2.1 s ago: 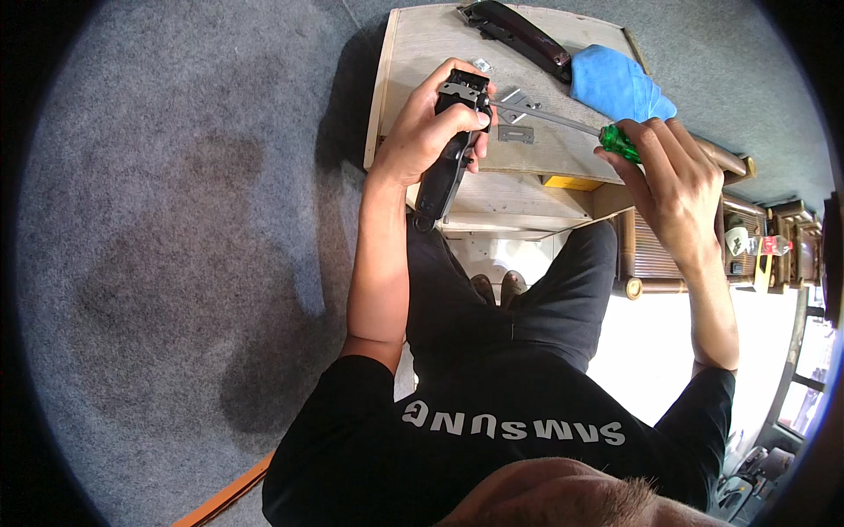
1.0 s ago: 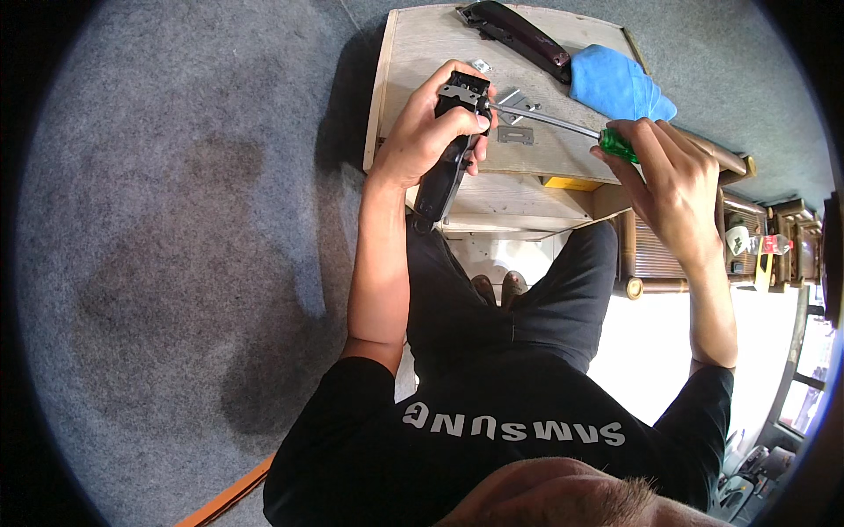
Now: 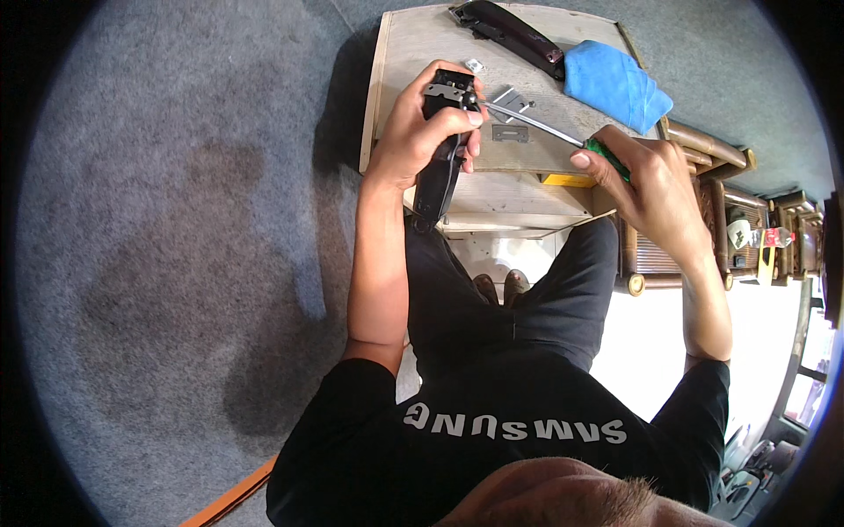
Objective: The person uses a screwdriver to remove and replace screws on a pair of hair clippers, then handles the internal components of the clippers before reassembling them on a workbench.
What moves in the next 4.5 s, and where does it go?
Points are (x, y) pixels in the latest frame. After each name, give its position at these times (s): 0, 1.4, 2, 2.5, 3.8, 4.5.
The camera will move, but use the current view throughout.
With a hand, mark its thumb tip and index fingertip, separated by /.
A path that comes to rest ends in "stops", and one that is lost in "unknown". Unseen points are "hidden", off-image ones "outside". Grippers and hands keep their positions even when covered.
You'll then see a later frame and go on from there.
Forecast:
black hair clipper: (440, 153) (439, 143) (439, 142) (442, 145) (437, 137) (436, 135)
green-handled screwdriver: (574, 141) (509, 89) (541, 78) (542, 81) (534, 120) (572, 55)
left hand: (472, 117)/(482, 92) (437, 71)/(450, 84) (430, 69)/(445, 76) (438, 73)/(452, 80) (384, 74)/(443, 65) (388, 75)/(440, 67)
right hand: (575, 166)/(603, 155) (493, 107)/(505, 117) (530, 103)/(539, 89) (534, 102)/(545, 96) (522, 139)/(536, 116) (548, 79)/(562, 70)

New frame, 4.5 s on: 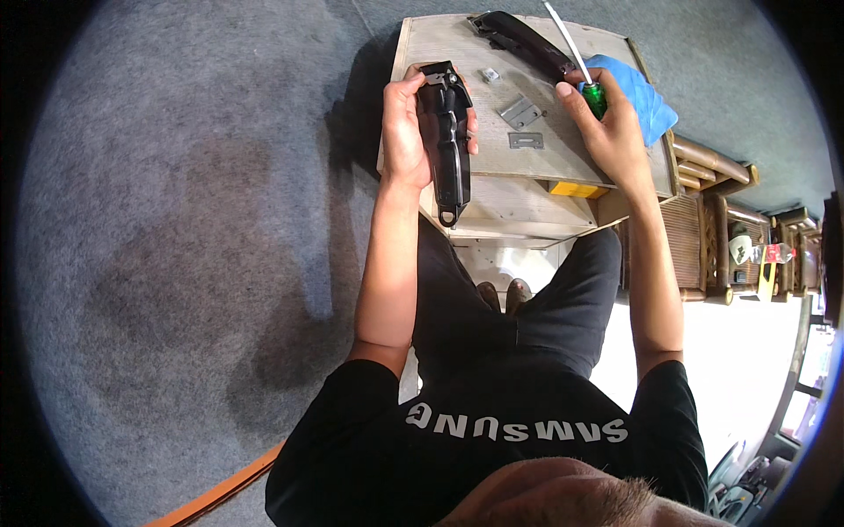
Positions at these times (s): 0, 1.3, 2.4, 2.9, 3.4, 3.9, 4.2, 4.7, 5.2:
black hair clipper: (450, 140) (459, 148) (461, 153) (460, 150) (456, 140) (445, 144) stops
green-handled screwdriver: (582, 69) (579, 132) (588, 138) (584, 135) (577, 118) (564, 110) stops
left hand: (407, 80)/(456, 75) (470, 90)/(491, 85) (483, 91)/(494, 93) (482, 89)/(496, 91) (476, 76)/(492, 83) (469, 78)/(480, 86) stops
right hand: (558, 91)/(572, 83) (597, 149)/(593, 129) (598, 147)/(599, 107) (596, 147)/(602, 104) (594, 122)/(591, 87) (580, 120)/(583, 80) (581, 125)/(583, 89) (572, 130)/(585, 115) (570, 133)/(589, 116)

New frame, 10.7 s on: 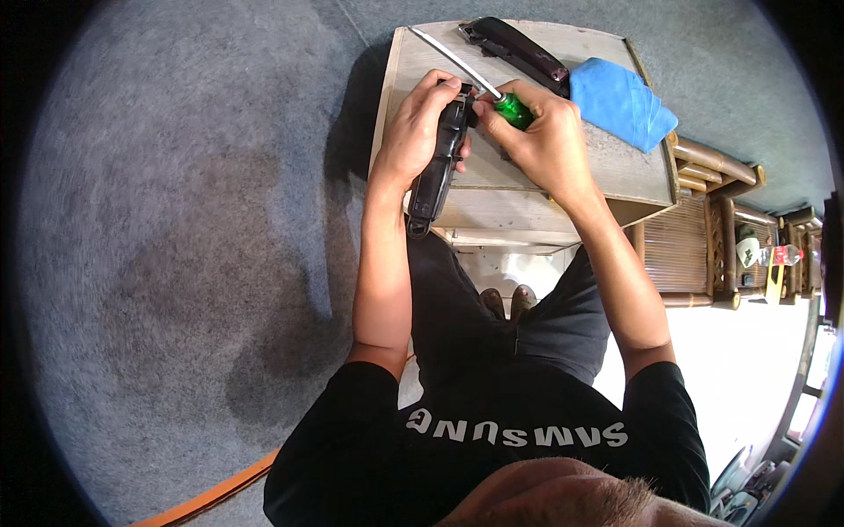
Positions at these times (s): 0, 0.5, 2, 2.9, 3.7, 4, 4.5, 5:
green-handled screwdriver: (489, 87) (482, 85) (482, 85) (488, 87) (499, 78) (492, 84) (485, 87) (505, 80)

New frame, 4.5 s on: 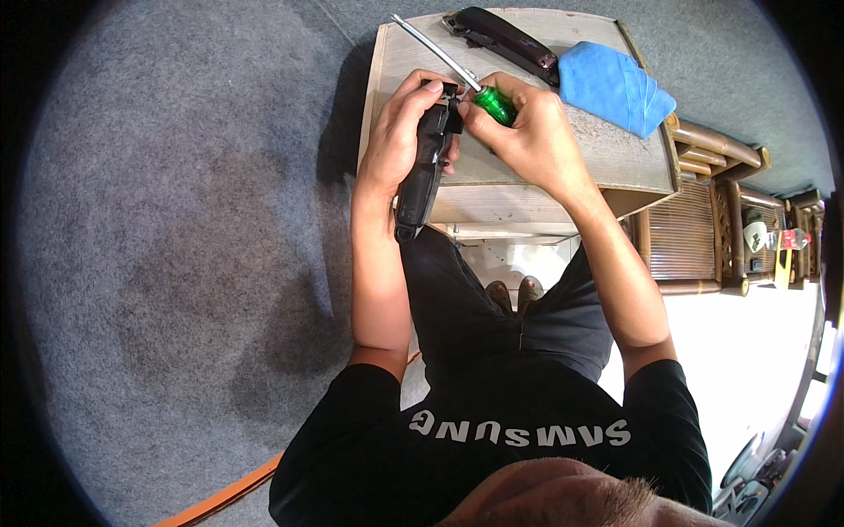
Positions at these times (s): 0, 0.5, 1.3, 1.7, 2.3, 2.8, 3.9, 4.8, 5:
green-handled screwdriver: (471, 80) (490, 71) (529, 113) (527, 118) (536, 116) (535, 113) (558, 88) (470, 75) (469, 75)
left hand: (435, 85)/(456, 95) (432, 84)/(456, 93) (415, 78)/(433, 84) (423, 79)/(435, 85) (438, 82)/(442, 86) (426, 76)/(441, 85) (419, 74)/(445, 86) (431, 79)/(450, 91) (433, 80)/(451, 92)
right hand: (470, 113)/(479, 107) (480, 109)/(483, 91) (543, 135)/(534, 118) (540, 136)/(531, 118) (549, 138)/(549, 92) (550, 139)/(543, 87) (552, 114)/(559, 96) (463, 108)/(472, 98) (465, 110)/(473, 99)

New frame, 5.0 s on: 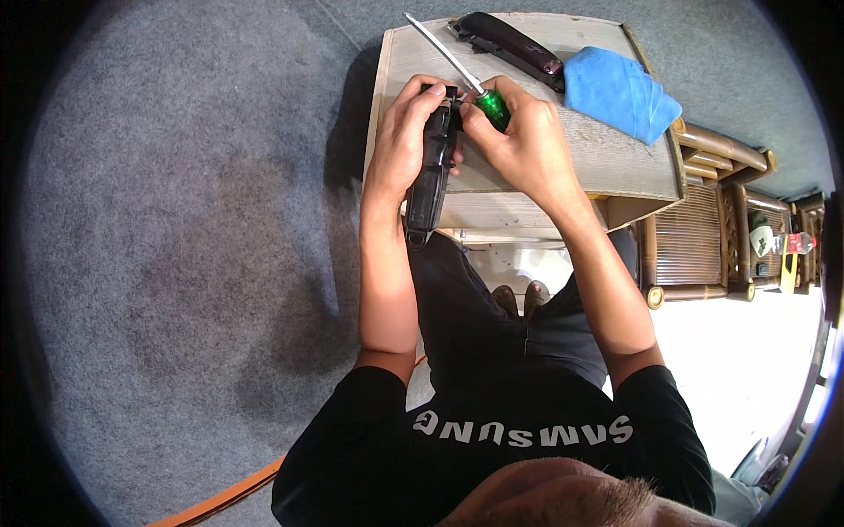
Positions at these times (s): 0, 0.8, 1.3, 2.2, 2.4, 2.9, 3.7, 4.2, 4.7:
green-handled screwdriver: (473, 82) (485, 75) (476, 87) (479, 81) (472, 90) (490, 66) (543, 131) (552, 131) (552, 130)
left hand: (438, 87)/(455, 98) (434, 88)/(456, 97) (439, 91)/(457, 96) (434, 92)/(457, 97) (431, 92)/(458, 98) (414, 82)/(442, 90) (421, 88)/(450, 92) (434, 86)/(453, 96) (444, 87)/(461, 95)
right hand: (469, 116)/(477, 105) (473, 112)/(475, 98) (471, 122)/(479, 110) (468, 121)/(475, 114) (469, 123)/(474, 110) (501, 101)/(499, 84) (563, 158)/(560, 136) (574, 153)/(567, 139) (572, 146)/(569, 106)

